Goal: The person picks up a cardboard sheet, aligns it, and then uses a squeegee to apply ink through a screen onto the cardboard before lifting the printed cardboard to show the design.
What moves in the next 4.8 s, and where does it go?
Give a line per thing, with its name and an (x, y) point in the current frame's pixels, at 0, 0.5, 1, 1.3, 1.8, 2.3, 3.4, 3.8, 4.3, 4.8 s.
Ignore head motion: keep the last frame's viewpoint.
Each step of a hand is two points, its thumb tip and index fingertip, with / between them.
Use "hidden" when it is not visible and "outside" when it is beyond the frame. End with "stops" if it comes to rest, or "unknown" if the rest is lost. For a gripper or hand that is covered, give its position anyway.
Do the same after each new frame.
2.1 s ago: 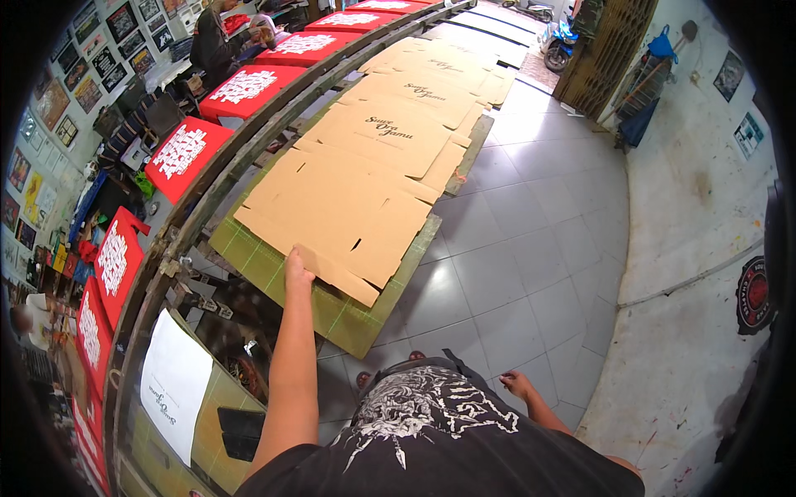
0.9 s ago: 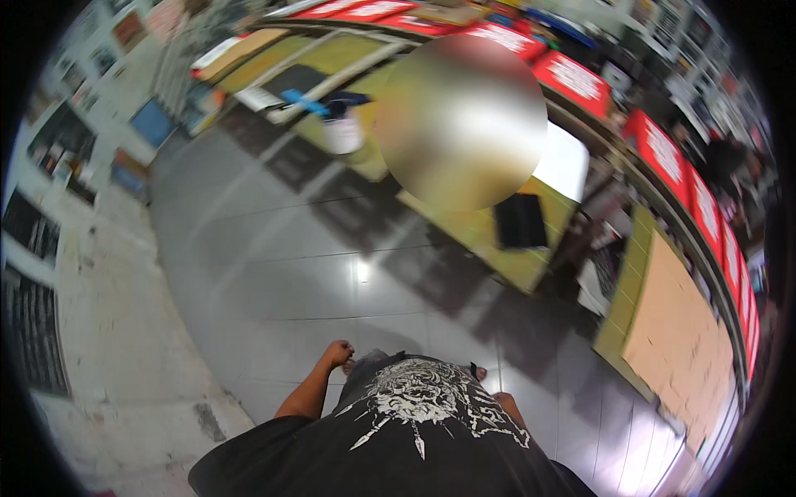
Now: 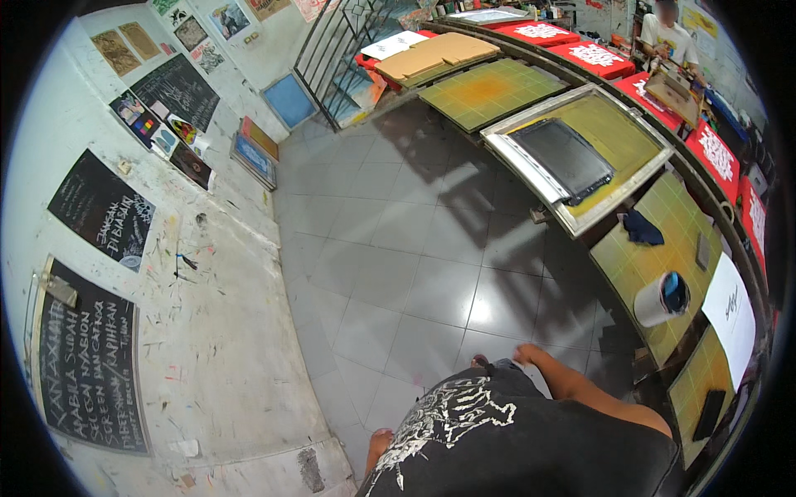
brown die-cut cardboard sheet: (435, 55) (435, 55) (435, 55) (435, 55) (446, 75) (445, 75) (474, 79) (499, 112) stops
left hand: (392, 433)/(391, 432) (363, 347)/(363, 350) (365, 137)/(361, 136) (375, 97)/(372, 93) (387, 74)/(385, 71) (387, 71)/(385, 74) (399, 77)/(406, 77) (427, 103)/(429, 104) stops
right hand: (511, 366)/(518, 364) (478, 282)/(485, 283) (482, 270)/(484, 274) (455, 177)/(459, 180) (407, 87)/(415, 84) (404, 85)/(411, 81) (432, 93)/(452, 93) (475, 138)/(487, 141) (468, 142)/(479, 144) (468, 144)/(479, 147)

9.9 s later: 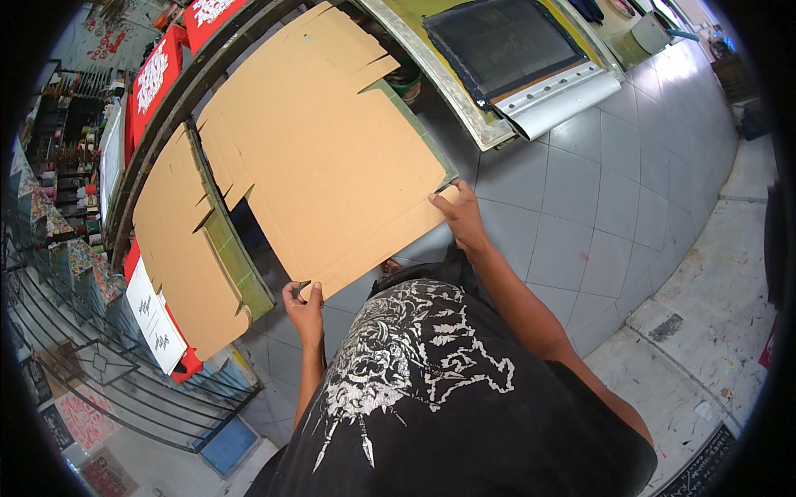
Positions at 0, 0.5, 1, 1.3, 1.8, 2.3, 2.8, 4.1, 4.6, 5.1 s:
brown die-cut cardboard sheet: (323, 147) (323, 146) (319, 154) (319, 164) (322, 167) (321, 164) (321, 164) (326, 146) (324, 147) (325, 170)
left hand: (317, 284)/(301, 283) (317, 283)/(301, 283) (317, 282)/(301, 280) (319, 285)/(307, 281) (319, 285)/(308, 278) (306, 304)/(291, 298) (376, 270)/(350, 258) (316, 276)/(294, 253) (316, 277)/(295, 254) (330, 291)/(297, 253)
right hand: (431, 196)/(440, 181) (431, 197)/(440, 182) (438, 193)/(445, 179) (443, 187)/(448, 174) (444, 186)/(449, 173) (547, 207)/(528, 206) (560, 173)/(551, 175) (431, 193)/(437, 193) (431, 193)/(439, 193) (449, 180)/(453, 182)

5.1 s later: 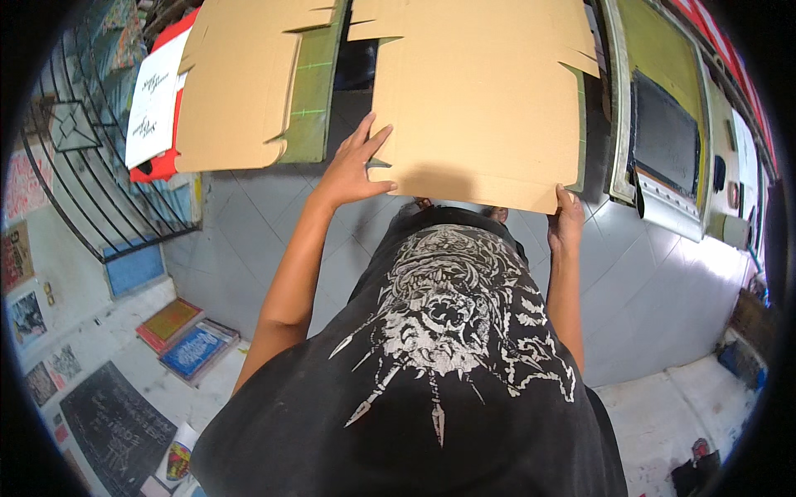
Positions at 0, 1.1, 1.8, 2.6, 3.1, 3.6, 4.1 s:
brown die-cut cardboard sheet: (475, 84) (487, 56) (487, 56) (487, 56) hidden hidden hidden
metal-framed yellow printing screen: (659, 106) (659, 106) (668, 113) (524, 61) (473, 52) (480, 55) (477, 59)
left hand: (391, 187)/(389, 128) (540, 153)/(534, 124) (597, 119)/(583, 124) (362, 124)/(374, 127) (337, 115)/(350, 121) (345, 112)/(353, 121) (349, 113)/(348, 115)
right hand: (560, 185)/(557, 187) (681, 270)/(672, 266) (701, 208)/(692, 210) (638, 197)/(622, 194) (610, 174)/(594, 185) stops

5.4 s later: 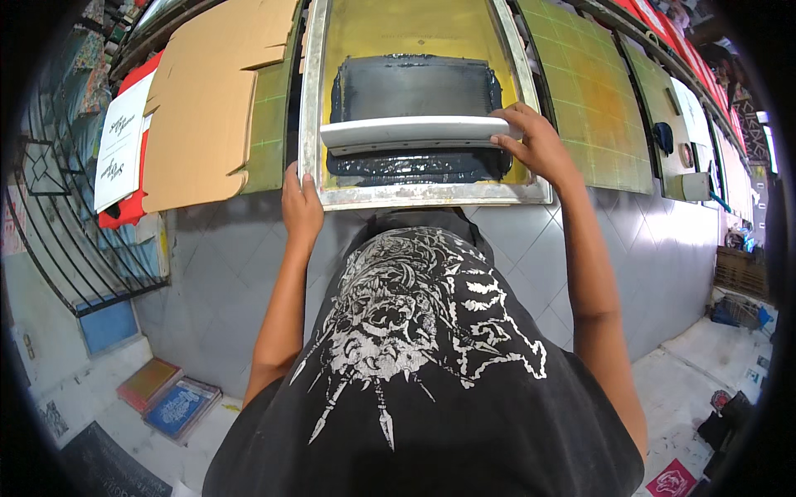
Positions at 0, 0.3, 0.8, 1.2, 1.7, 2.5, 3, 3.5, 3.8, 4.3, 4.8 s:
aluminium-handled squeegee: (418, 133) (416, 147) (418, 135) (421, 152) (420, 155) (419, 162) (418, 158) (416, 56) (425, 120) (421, 73) (425, 159)
left hand: (305, 175)/(298, 163) (303, 184)/(293, 170) (347, 141)/(346, 104) (345, 156)/(340, 132) (347, 156)/(341, 133) (348, 160)/(340, 140) (350, 159)/(340, 138) (356, 62)/(349, 43) (349, 118)/(357, 96) (351, 78)/(360, 61) (342, 166)/(354, 139)
right hand: (498, 143)/(498, 121) (499, 144)/(498, 119) (495, 136)/(501, 105) (502, 151)/(508, 118) (500, 153)/(508, 124) (495, 158)/(505, 129) (495, 157)/(503, 126) (481, 58)/(487, 36) (500, 119)/(496, 96) (493, 84)/(488, 64) (504, 164)/(499, 144)

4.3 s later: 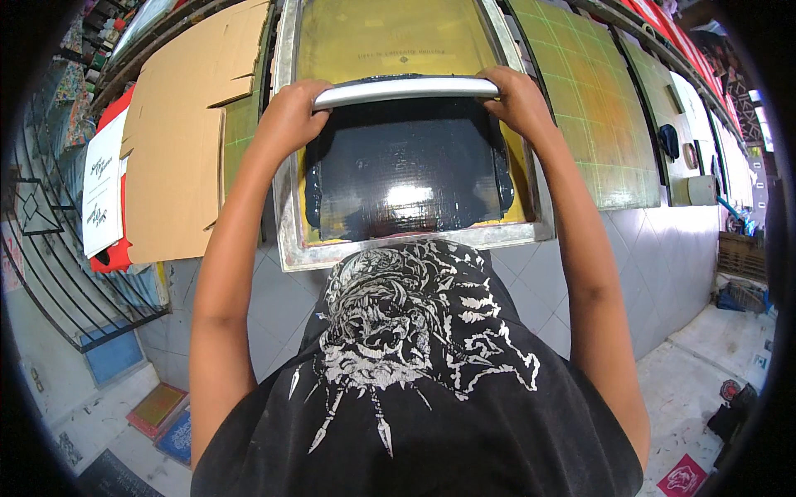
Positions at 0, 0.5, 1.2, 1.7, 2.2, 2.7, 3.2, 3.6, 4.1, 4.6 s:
metal-framed yellow printing screen: (403, 109) (403, 109) (403, 109) (403, 109) (408, 110) (487, 94) (616, 104) (616, 97) (618, 101) (643, 121)
aluminium-handled squeegee: (405, 91) (416, 189) (418, 233) (416, 237) (635, 196) stops
left hand: (323, 112)/(332, 90) (322, 216)/(333, 187) (335, 257)/(341, 233) (361, 276)/(340, 236) (278, 199)/(286, 205) (305, 204)/(320, 212) (526, 155)/(512, 165) (534, 144)/(520, 155) (571, 176)/(548, 172) (294, 253)/(280, 249)
right hand: (488, 102)/(482, 80) (505, 197)/(498, 177) (502, 233)/(502, 218) (490, 256)/(505, 220) (553, 181)/(543, 188) (616, 193)/(599, 195) (664, 185)/(652, 192) (658, 171)/(648, 178) (663, 174)/(655, 170) (657, 315)/(608, 288)

